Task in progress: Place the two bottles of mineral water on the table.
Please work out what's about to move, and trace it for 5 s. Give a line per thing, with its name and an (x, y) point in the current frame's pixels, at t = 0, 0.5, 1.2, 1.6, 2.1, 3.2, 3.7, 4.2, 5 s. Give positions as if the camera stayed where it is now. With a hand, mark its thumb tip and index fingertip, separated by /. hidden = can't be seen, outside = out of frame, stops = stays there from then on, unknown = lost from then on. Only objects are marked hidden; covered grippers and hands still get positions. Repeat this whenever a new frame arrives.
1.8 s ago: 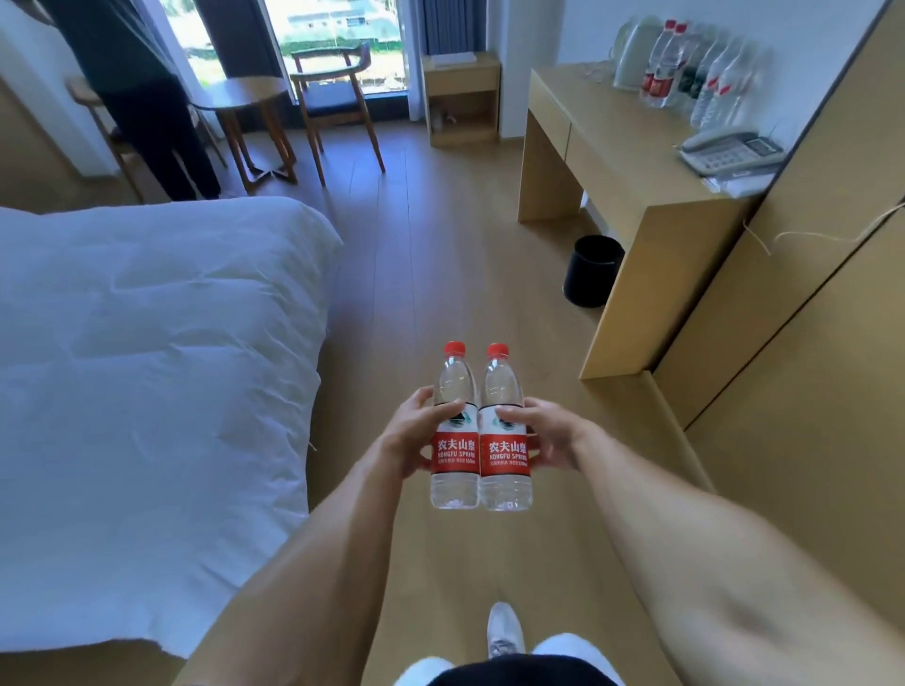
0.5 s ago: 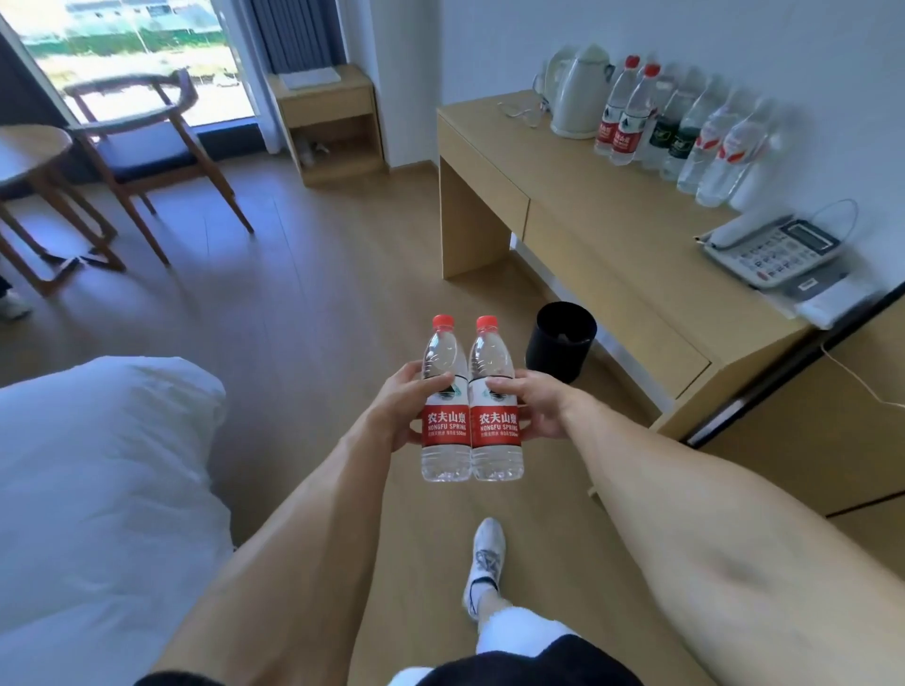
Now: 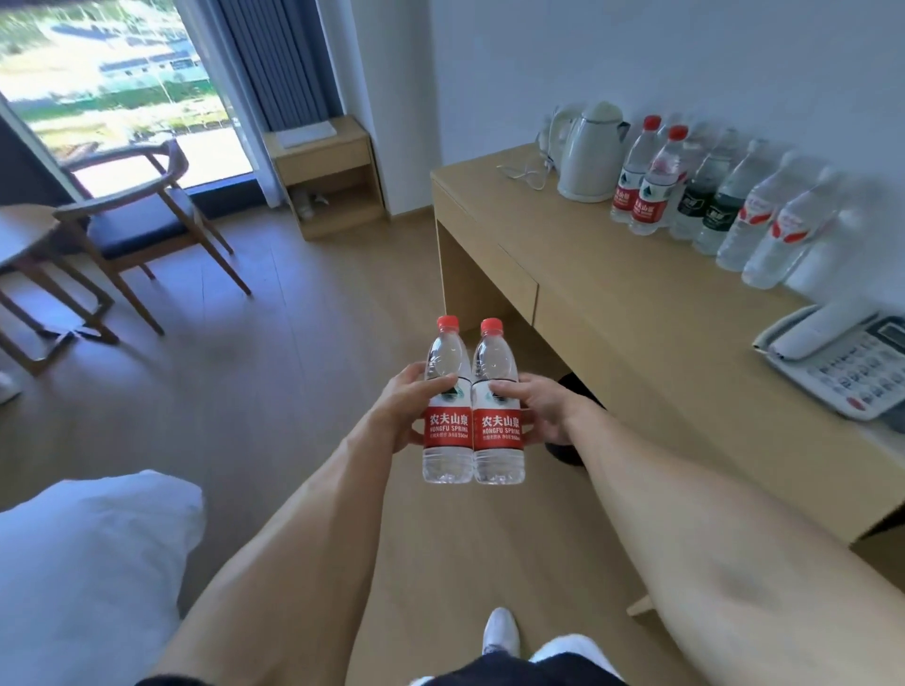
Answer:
red-capped water bottle with red label: (448, 403) (530, 307) (609, 265) (636, 261) (659, 232) (655, 228) (668, 222) (681, 212) (681, 203)
red-capped water bottle with red label: (496, 405) (572, 313) (634, 271) (659, 270) (692, 239) (684, 226) stops
left hand: (461, 380)/(444, 370) (544, 276)/(534, 274) (615, 225)/(617, 227) (645, 221)/(649, 215) (651, 213)/(669, 185) (659, 191)/(683, 159) (671, 184)/(691, 159) (688, 168)/(707, 147) (678, 161)/(706, 141)
right hand: (485, 389)/(487, 386) (565, 289)/(569, 295) (626, 241)/(635, 250) (648, 241)/(666, 250) (665, 230)/(703, 217) (686, 199)/(713, 180) (684, 200)/(711, 181) (685, 203)/(710, 183) (686, 200)/(714, 172)

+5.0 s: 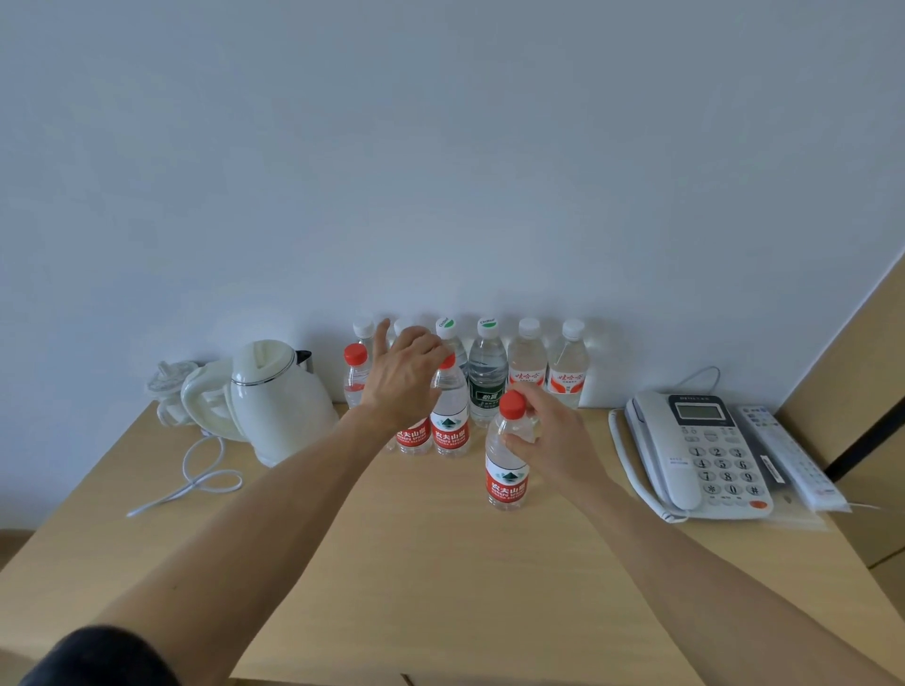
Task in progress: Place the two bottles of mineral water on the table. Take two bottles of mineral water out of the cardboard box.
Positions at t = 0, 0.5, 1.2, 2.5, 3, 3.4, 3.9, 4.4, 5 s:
red-capped water bottle with red label: (508, 453) (508, 443) (496, 403) stops
left hand: (436, 387)/(446, 352) (430, 393)/(448, 352) (431, 385)/(449, 355) (439, 399)/(441, 347) (444, 390)/(441, 348) (452, 393)/(442, 349) (490, 383)/(484, 336) (653, 497)/(669, 437) outside
right hand: (502, 437)/(505, 394) (505, 433)/(499, 384) (492, 391)/(488, 348) (505, 402)/(491, 339) (504, 393)/(494, 340) (512, 398)/(497, 342) (548, 397)/(540, 347) (712, 543)/(725, 476) outside

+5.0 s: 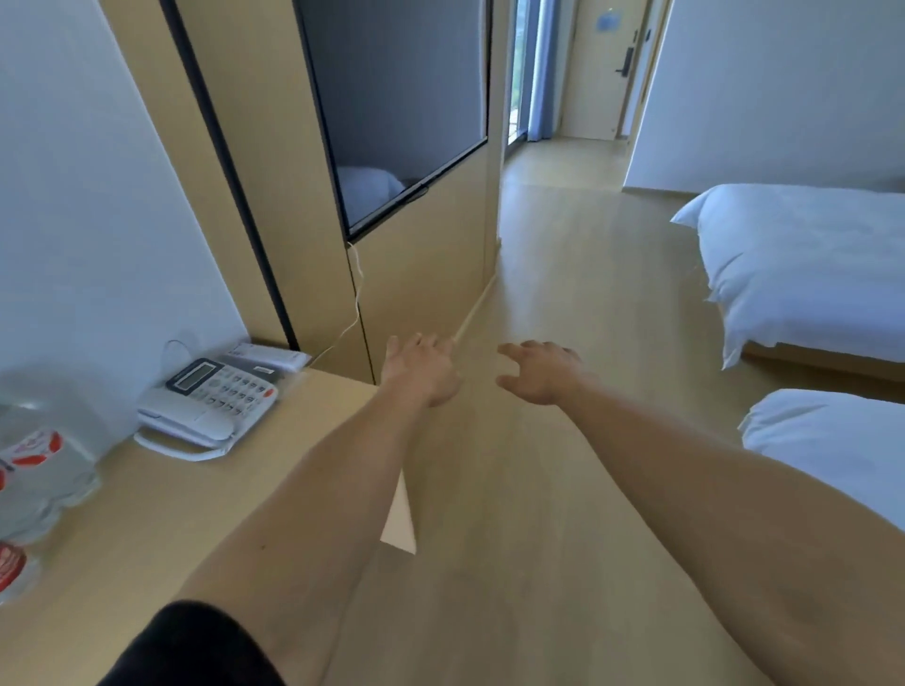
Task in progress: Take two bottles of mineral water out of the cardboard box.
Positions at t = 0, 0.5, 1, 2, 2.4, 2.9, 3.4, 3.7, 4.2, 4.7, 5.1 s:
left hand: (456, 367)/(449, 335) (621, 352)/(615, 334) (656, 325)/(655, 306) (635, 228)/(636, 221) (640, 197)/(636, 192) (640, 185)/(637, 181) (630, 158)/(628, 156) (630, 154)/(628, 153) (638, 140)/(636, 138) (636, 132)/(634, 130) (632, 120)/(631, 119)
right hand: (495, 375)/(501, 342) (692, 364)/(695, 341) (731, 336)/(736, 319) (674, 233)/(683, 227) (670, 205)/(676, 200) (660, 191)/(666, 188) (645, 162)/(652, 160) (644, 157)/(651, 155) (651, 141)/(655, 141) (646, 136)/(650, 136) (640, 124)/(644, 123)

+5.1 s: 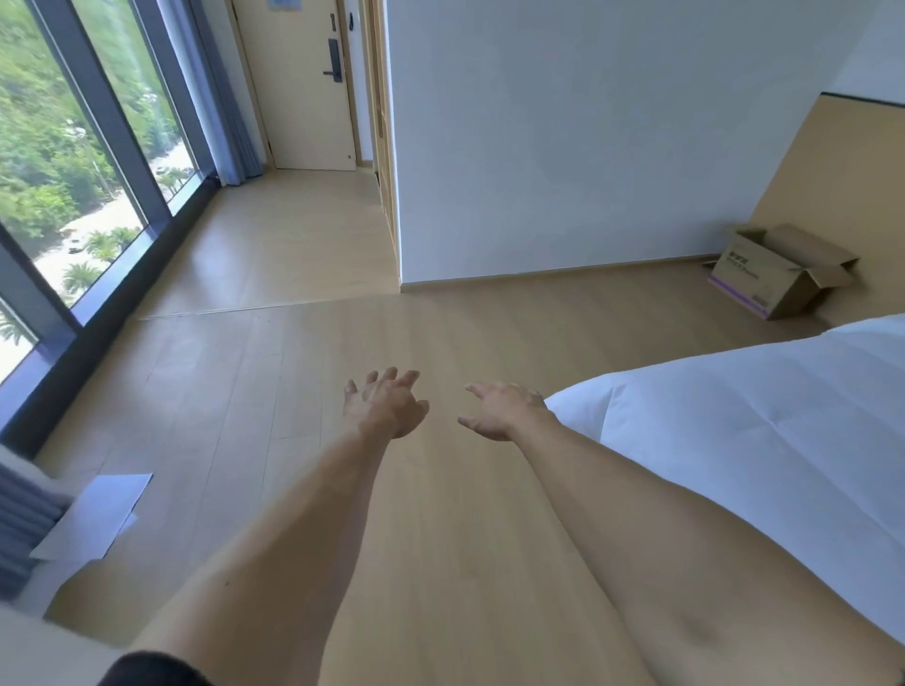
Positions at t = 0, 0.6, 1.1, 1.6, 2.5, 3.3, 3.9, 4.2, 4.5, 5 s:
left hand: (424, 397)/(413, 369) (438, 286)/(432, 273) (480, 234)/(476, 226) (524, 200)/(528, 195) (621, 185)/(627, 183) (685, 169)/(691, 170) (730, 170)/(737, 169) (764, 166)/(770, 166) (783, 170)/(788, 170) (797, 184)/(801, 186)
right hand: (461, 413)/(468, 383) (465, 293)/(472, 281) (498, 242)/(504, 236) (542, 209)/(553, 205) (633, 197)/(646, 197) (695, 176)/(709, 177) (739, 174)/(750, 177) (774, 171)/(782, 173) (789, 175)/(797, 180) (806, 186)/(814, 193)

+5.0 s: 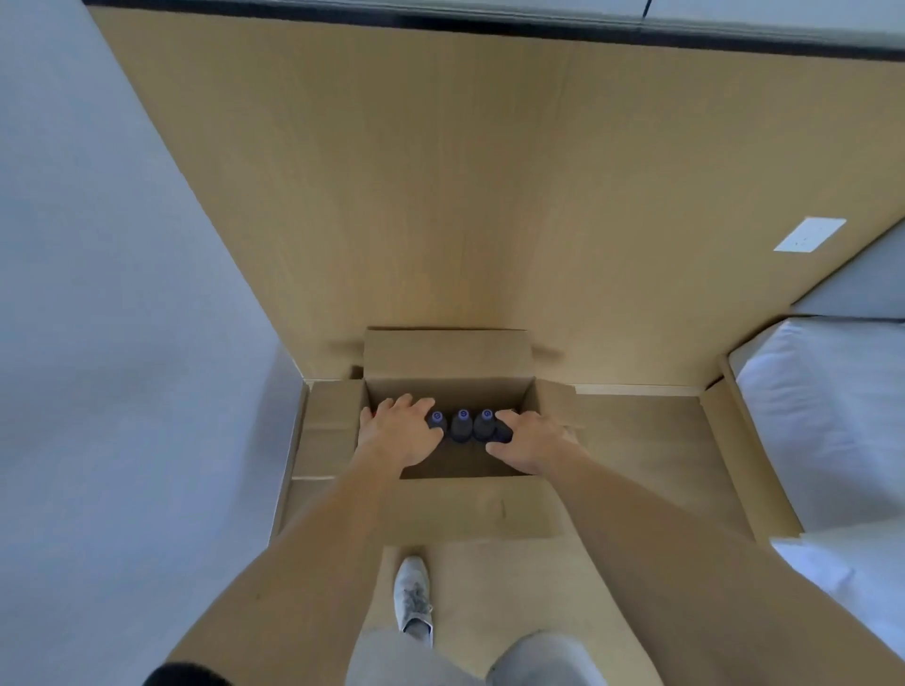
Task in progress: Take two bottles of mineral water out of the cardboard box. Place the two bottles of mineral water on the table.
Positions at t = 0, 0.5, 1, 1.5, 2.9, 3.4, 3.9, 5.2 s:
white-capped water bottle with red and white label: hidden hidden (386, 455) (382, 467) (432, 463) (432, 439) (439, 376) outside
water bottle with green label: (403, 437) (403, 437) (403, 437) (403, 437) (466, 453) (474, 432) (479, 377) outside
left hand: (438, 426)/(429, 396) (384, 424)/(376, 405) (391, 456)/(380, 446) (379, 469)/(375, 469) (429, 474)/(430, 448) (433, 446)/(435, 431) (450, 357)/(450, 359) outside
right hand: (485, 444)/(498, 420) (453, 432)/(463, 415) (434, 445)/(439, 427) (403, 449)/(399, 422) (469, 468)/(461, 444) (472, 436)/(470, 425) (481, 356)/(476, 365) outside

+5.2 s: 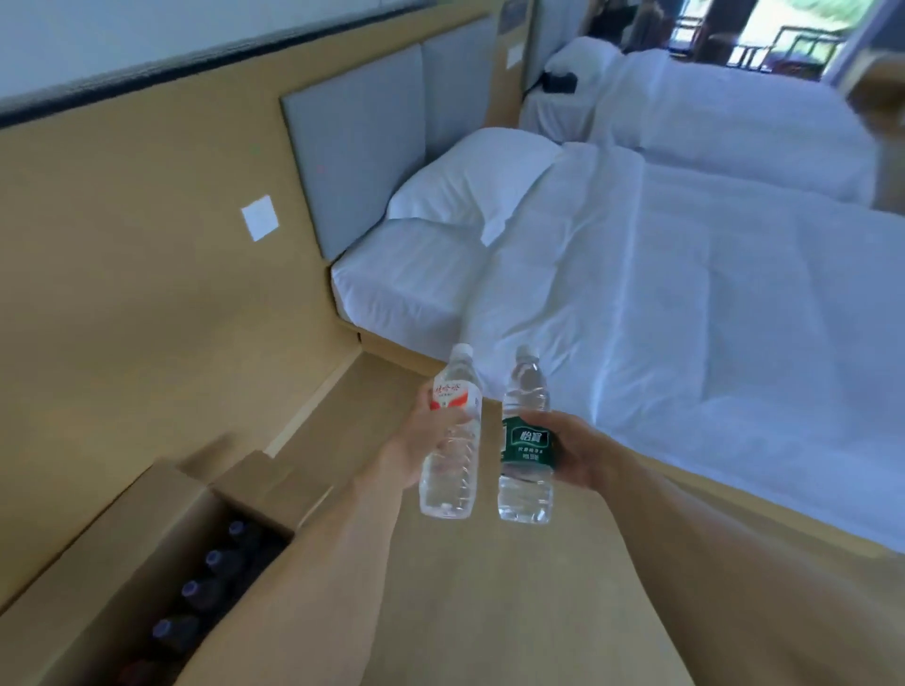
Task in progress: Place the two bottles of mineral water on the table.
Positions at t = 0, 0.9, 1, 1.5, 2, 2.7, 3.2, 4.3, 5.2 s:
white-capped water bottle with red and white label: (452, 434) outside outside outside outside outside outside outside outside
water bottle with green label: (526, 438) outside outside outside outside outside outside outside outside
left hand: (477, 417)/(456, 389) outside outside outside outside outside outside outside outside
right hand: (513, 424)/(506, 423) outside outside outside outside outside outside outside outside

